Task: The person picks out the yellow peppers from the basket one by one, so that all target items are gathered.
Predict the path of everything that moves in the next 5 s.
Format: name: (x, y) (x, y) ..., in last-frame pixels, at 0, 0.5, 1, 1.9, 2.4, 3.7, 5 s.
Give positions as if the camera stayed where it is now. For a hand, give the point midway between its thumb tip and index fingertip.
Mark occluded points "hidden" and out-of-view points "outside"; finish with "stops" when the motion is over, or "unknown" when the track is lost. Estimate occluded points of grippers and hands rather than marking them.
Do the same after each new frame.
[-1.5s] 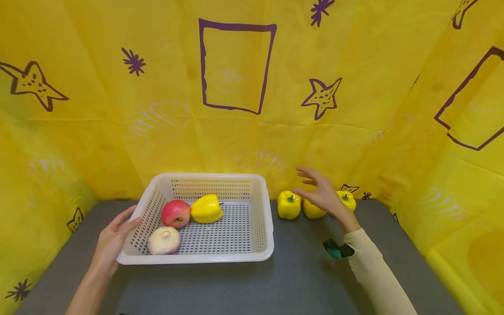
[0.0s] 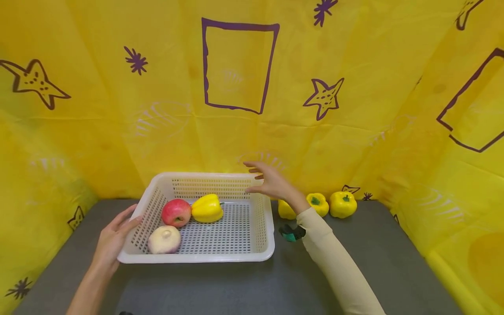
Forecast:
yellow bell pepper: (207, 208) (207, 208) (207, 208) (208, 208) (212, 208) (236, 191) (292, 180)
right hand: (241, 178) (226, 183) (214, 197) (210, 207) (210, 206) (231, 191) (291, 180)

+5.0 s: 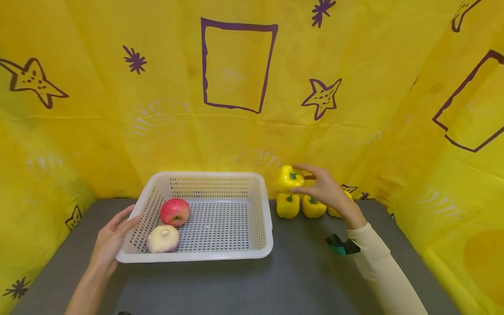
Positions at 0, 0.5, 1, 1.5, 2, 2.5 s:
yellow bell pepper: (291, 179) (310, 182) (337, 181) (355, 182) (377, 186) (366, 204)
right hand: (289, 179) (310, 182) (337, 180) (356, 180) (379, 184) (367, 202)

